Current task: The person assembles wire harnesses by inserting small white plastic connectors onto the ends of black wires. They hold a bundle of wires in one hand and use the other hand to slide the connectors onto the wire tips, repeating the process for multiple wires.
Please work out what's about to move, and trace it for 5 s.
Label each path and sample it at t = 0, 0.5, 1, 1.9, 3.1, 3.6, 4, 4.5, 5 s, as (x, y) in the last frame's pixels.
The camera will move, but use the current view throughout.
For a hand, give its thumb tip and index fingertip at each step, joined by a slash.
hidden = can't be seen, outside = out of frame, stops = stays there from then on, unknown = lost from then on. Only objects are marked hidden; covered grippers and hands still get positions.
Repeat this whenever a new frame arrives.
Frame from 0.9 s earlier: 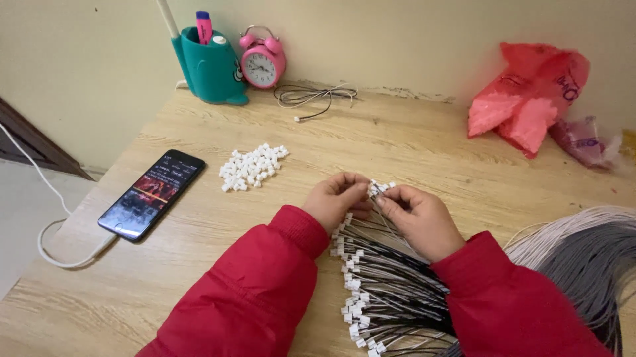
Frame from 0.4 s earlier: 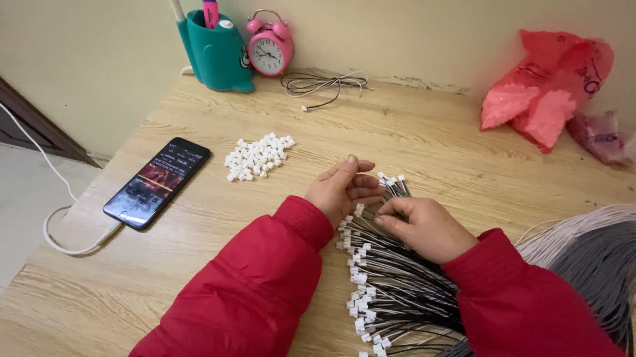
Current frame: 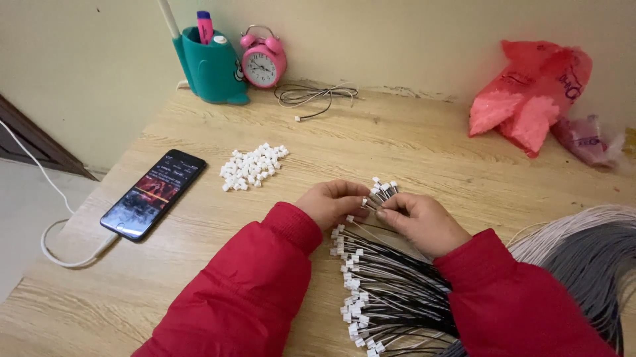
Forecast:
black and white wire pair with white connector: (373, 230) (373, 230) (373, 230) (373, 230) (376, 216) (378, 216) (373, 209) stops
right hand: (382, 215)/(379, 212) (379, 208)/(379, 206) (384, 209)/(382, 209) (376, 208)/(378, 208) (380, 213)/(377, 210) (389, 197)/(383, 193) (378, 206)/(377, 205) stops

